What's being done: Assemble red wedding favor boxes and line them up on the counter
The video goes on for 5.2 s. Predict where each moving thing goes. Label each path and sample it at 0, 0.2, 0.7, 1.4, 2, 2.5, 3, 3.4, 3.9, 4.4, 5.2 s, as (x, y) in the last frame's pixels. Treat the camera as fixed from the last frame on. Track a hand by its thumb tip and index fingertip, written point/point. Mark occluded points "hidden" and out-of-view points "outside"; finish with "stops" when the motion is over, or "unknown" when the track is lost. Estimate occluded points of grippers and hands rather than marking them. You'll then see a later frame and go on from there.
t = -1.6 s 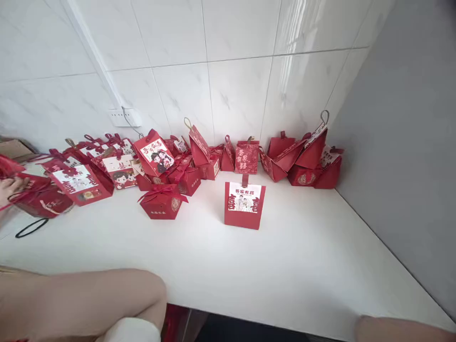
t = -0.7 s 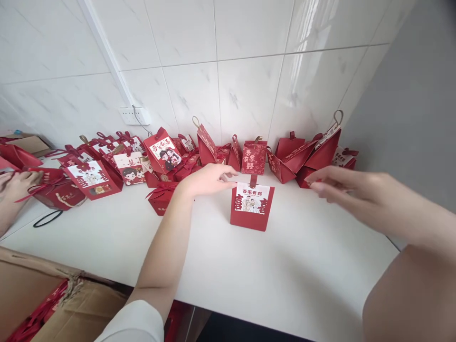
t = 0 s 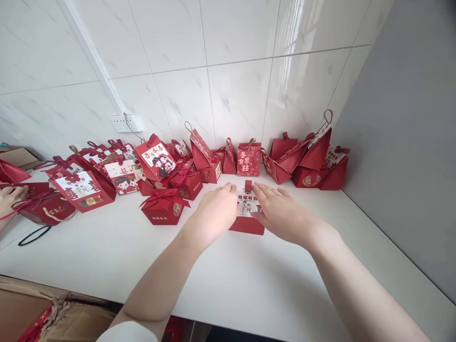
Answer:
red favor box with white card and red ribbon loop: (247, 209) (246, 209) (247, 200) (246, 188) (246, 188) (246, 179) (247, 179) (247, 199) (245, 202) (245, 200) (244, 196)
left hand: (240, 203)/(236, 193) (241, 201)/(237, 197) (247, 197)/(244, 182) (240, 188)/(243, 182) (239, 188)/(241, 181) (235, 187)/(240, 191) unknown
right hand: (256, 209)/(249, 187) (257, 210)/(248, 185) (268, 197)/(258, 175) (258, 191)/(252, 183) (260, 190)/(254, 184) (263, 188)/(262, 196) (263, 188)/(259, 197) (260, 195)/(265, 205) (264, 188)/(263, 204) (264, 188)/(264, 194) (251, 201)/(249, 189)

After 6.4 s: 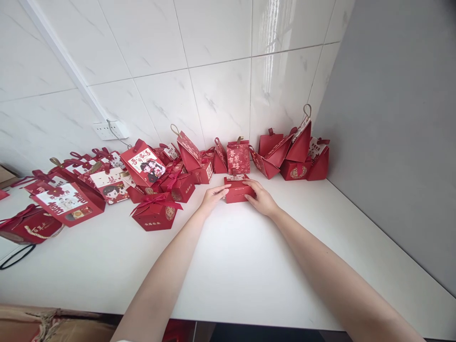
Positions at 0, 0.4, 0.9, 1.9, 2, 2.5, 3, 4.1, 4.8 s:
red favor box with white card and red ribbon loop: (238, 189) (238, 189) (238, 190) (236, 185) (236, 185) (238, 182) (232, 172) (225, 184) (226, 185)
left hand: (228, 190)/(230, 184) (229, 191)/(230, 185) (229, 191)/(230, 184) (223, 193)/(225, 191) (225, 191)/(226, 193) (235, 198)/(231, 201) (223, 187)/(222, 182) (229, 196)/(228, 185) (232, 205)/(231, 184)
right hand: (248, 195)/(243, 182) (248, 196)/(244, 182) (247, 196)/(243, 182) (243, 191)/(251, 171) (242, 194)/(247, 176) (241, 198)/(241, 193) (242, 197)/(237, 181) (247, 188)/(244, 187) (245, 191)/(248, 173)

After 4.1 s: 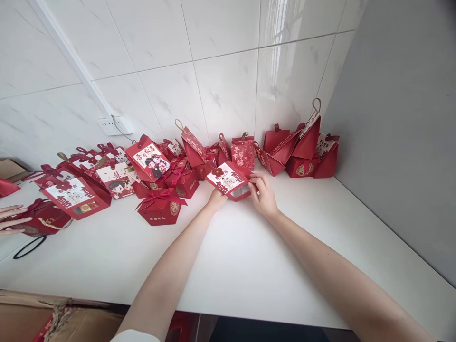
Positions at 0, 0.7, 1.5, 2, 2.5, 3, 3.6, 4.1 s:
red favor box with white card and red ribbon loop: (229, 181) (231, 182) (211, 174) (239, 177) (240, 176) (239, 176) (239, 181) (238, 181)
left hand: (233, 192)/(232, 182) (237, 201)/(235, 181) (223, 185)/(223, 177) (229, 190)/(225, 180) (229, 189)/(228, 188) (230, 190)/(226, 190) (215, 178)/(226, 179) (226, 184)/(231, 180)
right hand: (252, 185)/(249, 183) (250, 188)/(253, 169) (258, 184)/(257, 181) (255, 186)/(253, 186) (255, 185)/(255, 188) (255, 185)/(255, 189) (267, 175)/(262, 195) (262, 177)/(258, 173)

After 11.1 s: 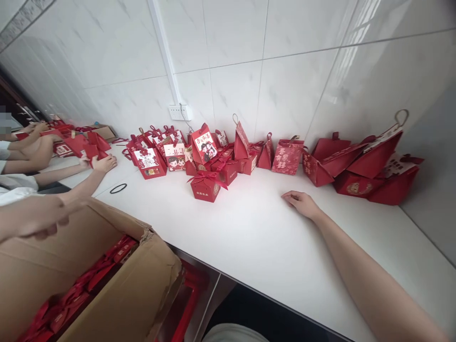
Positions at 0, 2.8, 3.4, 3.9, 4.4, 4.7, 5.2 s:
red favor box with white card and gold ribbon loop: (373, 155) (373, 155) (373, 155) (384, 147) (384, 143) (386, 142) (433, 128)

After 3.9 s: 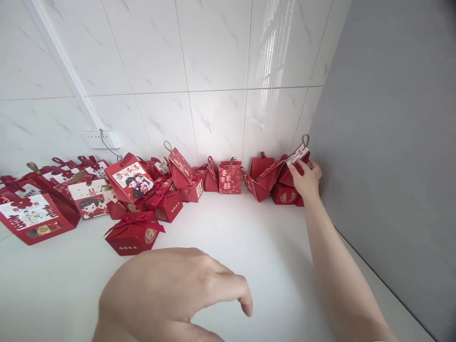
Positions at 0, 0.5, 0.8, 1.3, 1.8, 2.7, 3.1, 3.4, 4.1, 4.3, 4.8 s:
red favor box with white card and gold ribbon loop: (294, 168) (294, 165) (295, 164) (314, 155) (245, 216) (241, 206) (236, 211) (236, 213) (238, 218) stops
left hand: outside/(255, 322) (237, 312)/(241, 273) (233, 275)/(234, 252) (230, 242)/(232, 230) (223, 219)/(218, 202) (236, 197)/(239, 189) (234, 191)/(232, 193) (235, 191)/(232, 198) (241, 200)/(237, 201) (241, 200)/(240, 200) (247, 205)/(237, 211)
right hand: (289, 166)/(295, 160) (304, 170)/(308, 171) (302, 171)/(299, 167) (329, 155)/(335, 145) (265, 202)/(262, 204) (253, 188)/(248, 188) (248, 194)/(240, 191) (246, 196)/(240, 194) (246, 190)/(246, 199) (248, 188)/(248, 196) (244, 195)/(244, 202)

